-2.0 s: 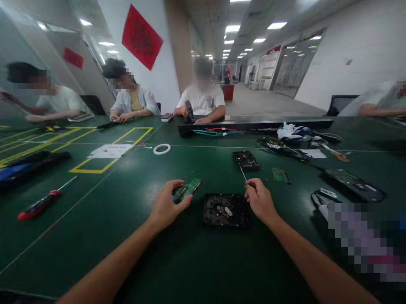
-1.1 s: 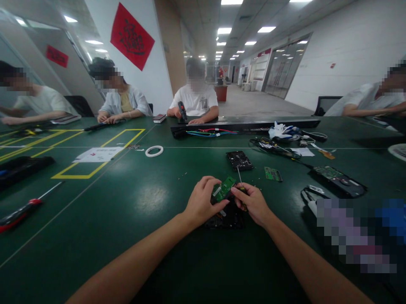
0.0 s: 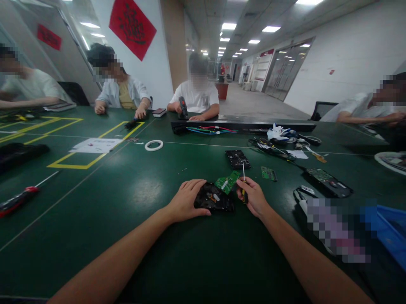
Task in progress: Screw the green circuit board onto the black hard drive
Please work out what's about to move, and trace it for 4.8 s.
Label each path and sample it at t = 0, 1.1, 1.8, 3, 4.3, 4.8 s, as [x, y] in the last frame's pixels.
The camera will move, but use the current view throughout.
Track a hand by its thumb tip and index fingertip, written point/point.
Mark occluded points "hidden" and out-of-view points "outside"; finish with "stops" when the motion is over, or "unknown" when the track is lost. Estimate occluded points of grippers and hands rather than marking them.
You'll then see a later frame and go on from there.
black hard drive: [214, 198] [214, 185] stops
black and yellow screwdriver: [244, 186] [238, 177] [235, 175] [231, 178] stops
left hand: [210, 214]/[209, 181] [207, 196]/[206, 175] [218, 209]/[216, 192] [219, 207]/[217, 192] [217, 207]/[218, 194] [215, 204]/[216, 192]
right hand: [238, 180]/[239, 182] [230, 178]/[231, 171] [228, 179]/[228, 171] [223, 182]/[225, 178] [226, 181]/[228, 176] [228, 180]/[228, 178]

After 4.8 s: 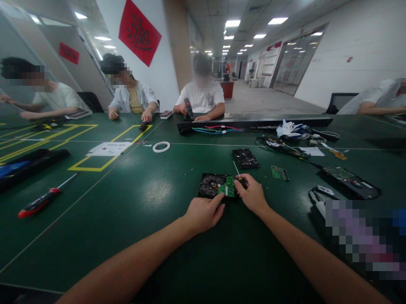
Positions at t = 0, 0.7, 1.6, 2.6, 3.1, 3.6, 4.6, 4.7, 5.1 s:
left hand: [222, 206]/[223, 193] [186, 173]/[185, 174] [189, 168]/[191, 164] [191, 168]/[191, 169] [184, 168]/[188, 167] [189, 170]/[189, 171] stops

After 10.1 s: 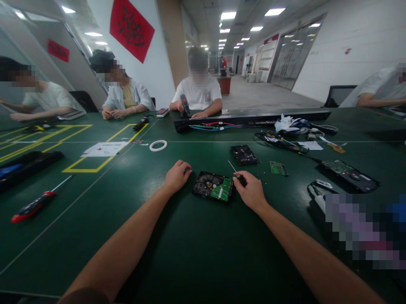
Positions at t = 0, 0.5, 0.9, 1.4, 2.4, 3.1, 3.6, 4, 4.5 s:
tiny silver screw: hidden hidden [188, 167] [214, 166] [231, 176] [233, 176] hidden hidden hidden
left hand: [191, 170]/[191, 169] [190, 169]/[190, 169] [190, 168]/[191, 168] [213, 167]/[216, 165] [230, 175]/[232, 175] [231, 175]/[234, 171] [233, 203]/[231, 187] [231, 203]/[232, 190] [225, 207]/[231, 194]

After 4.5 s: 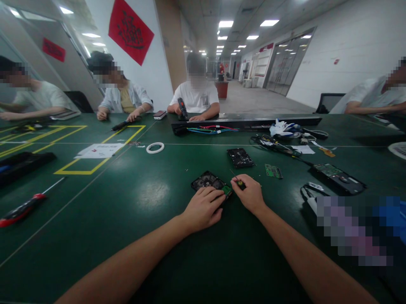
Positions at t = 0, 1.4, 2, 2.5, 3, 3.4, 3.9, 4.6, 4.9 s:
black and yellow screwdriver: [240, 183] [232, 188] [234, 194] [233, 195] [233, 195] [234, 191] [234, 189] [240, 180] [241, 179]
left hand: [221, 209]/[227, 196] [221, 209]/[228, 197] [221, 210]/[228, 197] [221, 209]/[228, 197] [222, 209]/[228, 196] [222, 209]/[228, 197] [222, 210]/[228, 197] [225, 207]/[224, 185] [217, 204]/[214, 174]
right hand: [233, 181]/[233, 182] [229, 188]/[228, 188] [231, 191]/[227, 190] [231, 192]/[227, 191] [230, 192]/[227, 190] [230, 190]/[228, 189] [231, 190]/[229, 182] [240, 183]/[239, 174] [238, 180]/[237, 178]

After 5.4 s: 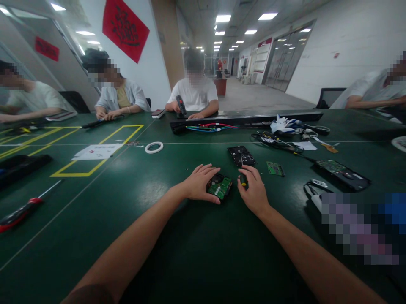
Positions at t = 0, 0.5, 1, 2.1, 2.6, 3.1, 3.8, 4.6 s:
green circuit board: [221, 188] [222, 185] [223, 191] [223, 190] [223, 192] [223, 192] [224, 198] [225, 198]
black hard drive: [214, 184] [214, 185] [214, 193] [215, 190] [215, 192] [215, 192] [217, 195] [217, 195]
black and yellow screwdriver: [244, 177] [247, 176] [240, 175] [253, 168] [249, 168] [250, 171] [253, 168] [247, 170]
left hand: [219, 203]/[222, 168] [223, 193]/[218, 170] [238, 187]/[238, 166] [220, 206]/[223, 183] [220, 207]/[224, 184] [219, 207]/[224, 185] [227, 222]/[229, 188] [228, 219]/[230, 191]
right hand: [241, 179]/[238, 170] [243, 176]/[242, 165] [241, 177]/[238, 167] [248, 173]/[260, 158] [245, 175]/[250, 158] [245, 175]/[253, 159] [247, 175]/[259, 157] [241, 179]/[252, 160]

